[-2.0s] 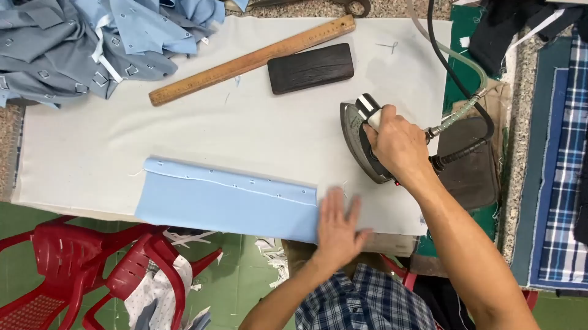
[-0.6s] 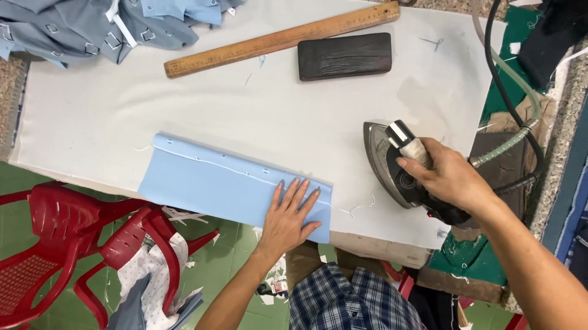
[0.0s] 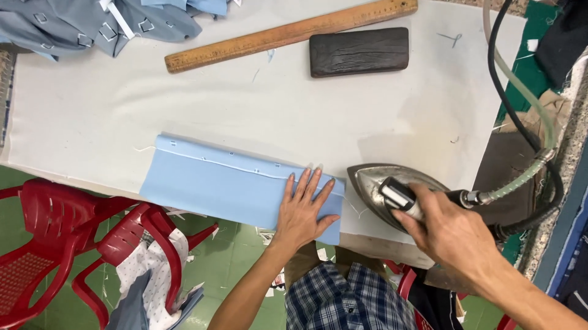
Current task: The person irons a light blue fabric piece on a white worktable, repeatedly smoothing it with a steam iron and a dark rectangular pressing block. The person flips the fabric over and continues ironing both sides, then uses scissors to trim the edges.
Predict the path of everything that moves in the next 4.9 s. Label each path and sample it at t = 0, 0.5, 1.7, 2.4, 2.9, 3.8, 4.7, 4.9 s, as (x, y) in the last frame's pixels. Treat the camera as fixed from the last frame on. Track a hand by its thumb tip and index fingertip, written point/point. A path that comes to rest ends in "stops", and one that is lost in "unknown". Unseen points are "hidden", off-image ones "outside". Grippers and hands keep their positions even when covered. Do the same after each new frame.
steam iron: (409, 202) (395, 206) (389, 201) (370, 191) (365, 187) (335, 181) (325, 176) (309, 171)
left hand: (340, 216)/(333, 179) (339, 214)/(333, 179) (323, 207)/(314, 170) (303, 191)/(289, 158) (279, 186)/(267, 153) (184, 184)/(154, 164) (239, 174)/(231, 143) (229, 172)/(220, 140)
right hand: (399, 219)/(414, 186) (376, 225)/(388, 192) (371, 216)/(385, 192) (352, 208)/(366, 182) (346, 202)/(367, 180) (382, 211)/(364, 195) (304, 191)/(326, 172) (289, 185)/(312, 168)

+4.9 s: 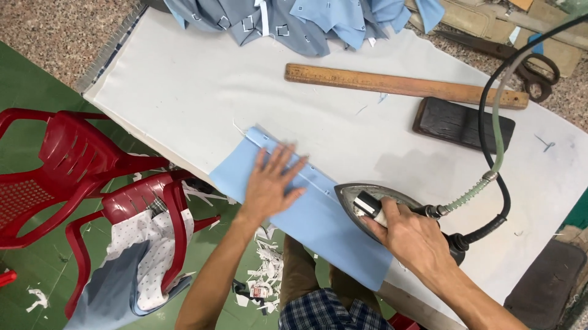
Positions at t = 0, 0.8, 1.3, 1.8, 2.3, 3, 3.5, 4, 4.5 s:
steam iron: (390, 216) (389, 219) (389, 214) (368, 199) (365, 200) (363, 198) (342, 184) stops
left hand: (308, 188)/(309, 155) (303, 186)/(298, 156) (296, 181)/(296, 150) (297, 178)/(298, 149) (283, 175)/(275, 145) (289, 184)/(286, 153) (288, 182)/(282, 151) (277, 179)/(270, 148) (277, 175)/(272, 146)
right hand: (364, 222)/(391, 214) (415, 263)/(411, 238) (374, 225)/(376, 195) (344, 203)/(362, 183) (347, 206)/(356, 180) (343, 204)/(358, 180) (320, 187)/(336, 168) (318, 186)/(333, 166) (314, 183)/(332, 165)

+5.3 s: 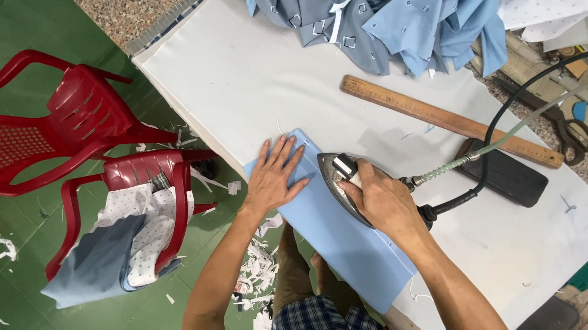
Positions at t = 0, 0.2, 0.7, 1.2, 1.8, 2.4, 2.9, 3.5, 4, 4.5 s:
steam iron: (364, 190) (361, 187) (330, 158) (336, 154) (334, 161) (319, 147) (291, 121) (275, 108) (309, 133) (440, 263)
dark rectangular pressing block: (502, 172) (502, 172) (502, 172) (502, 172) (446, 193) (363, 225) (351, 205) (348, 201) (258, 176) (333, 175)
left hand: (311, 180)/(306, 147) (311, 179)/(305, 147) (308, 177)/(293, 140) (458, 231)/(471, 202) (459, 217)/(469, 183) (364, 230)/(370, 237) (349, 205)/(362, 205) (349, 211)/(351, 205) (256, 204)/(259, 164) (333, 195)/(361, 183)
right hand: (341, 184)/(359, 167) (341, 182)/(361, 168) (314, 155)/(336, 147) (307, 145)/(324, 142) (310, 151)/(322, 137) (293, 137)/(318, 131) (269, 120)/(289, 110) (255, 103)/(273, 98) (278, 128)/(298, 121) (398, 248)/(412, 246)

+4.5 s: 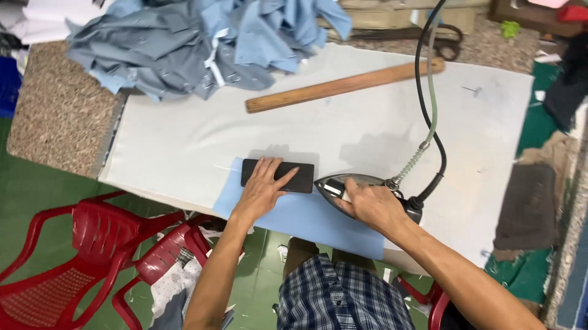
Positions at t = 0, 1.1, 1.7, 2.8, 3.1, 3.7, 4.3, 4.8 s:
steam iron: (361, 196) (480, 189) (474, 166) (466, 171) stops
light blue fabric piece: (303, 213) (303, 213) (303, 213) (346, 224) (357, 246) (326, 118) (314, 160) (310, 157)
dark rectangular pressing block: (277, 176) (448, 130) (455, 100) stops
left hand: (286, 190)/(298, 170) (444, 144)/(457, 121) (296, 149)/(294, 135) (321, 262)/(316, 246) (354, 239)/(336, 234) (228, 109)/(238, 101) (235, 179)/(246, 172) (293, 202)/(292, 177)
right hand: (339, 202)/(353, 195) (469, 170)/(484, 177) (476, 189)/(488, 170) (308, 219)/(306, 226) (374, 266)/(358, 246) (421, 164)/(411, 154) (366, 222)/(357, 215) (308, 218)/(317, 196)

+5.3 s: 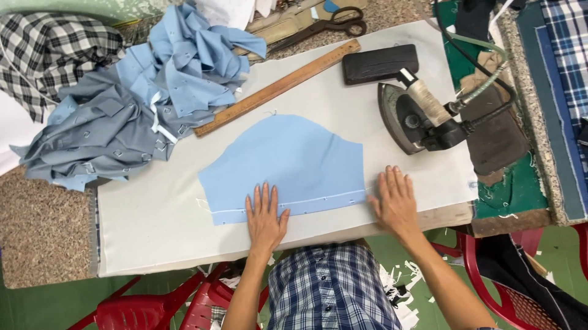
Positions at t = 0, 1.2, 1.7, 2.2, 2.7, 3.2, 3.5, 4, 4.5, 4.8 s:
steam iron: (415, 118) (345, 201) (355, 198) (343, 196) (348, 198) (340, 197) (329, 196) (306, 201) (313, 199) (328, 197)
left hand: (289, 209)/(276, 187) (296, 220)/(281, 197) (197, 258)/(169, 254) (234, 223)/(222, 215) (283, 216)/(268, 201) (288, 217)/(274, 198) (290, 217)/(275, 198) (210, 227)/(189, 221) (273, 219)/(255, 205) (283, 216)/(267, 199)
right hand: (368, 194)/(380, 172) (329, 218)/(329, 195) (342, 214)/(345, 195) (340, 216)/(332, 192) (379, 214)/(355, 205) (337, 209)/(331, 181) (319, 203)/(319, 181) (302, 218)/(292, 191) (317, 219)/(305, 191) (318, 212)/(319, 189)

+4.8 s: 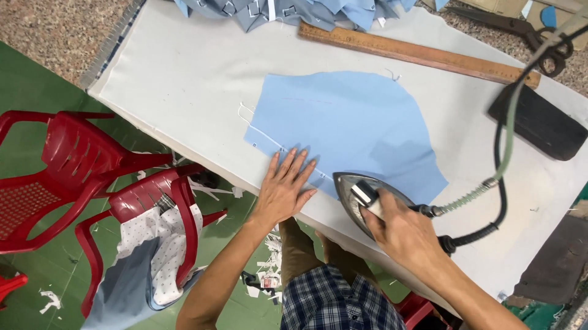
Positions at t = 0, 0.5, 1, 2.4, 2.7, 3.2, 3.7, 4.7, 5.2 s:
steam iron: (382, 210) (365, 195) (348, 189) (328, 180) (330, 180) (331, 177) (313, 164) (289, 147) (273, 142)
left hand: (319, 190)/(317, 161) (316, 189)/(315, 161) (282, 163)/(274, 136) (210, 153)/(208, 145) (244, 146)/(240, 141) (274, 159)/(270, 130) (248, 141)/(233, 114) (251, 146)/(246, 119) (216, 134)/(204, 109)
right hand: (364, 218)/(377, 195) (342, 199)/(358, 179) (327, 193)/(342, 171) (341, 226)/(342, 191) (340, 223)/(333, 184) (313, 179)/(330, 158) (292, 167)/(310, 145) (266, 149)/(287, 135) (248, 145)/(270, 134)

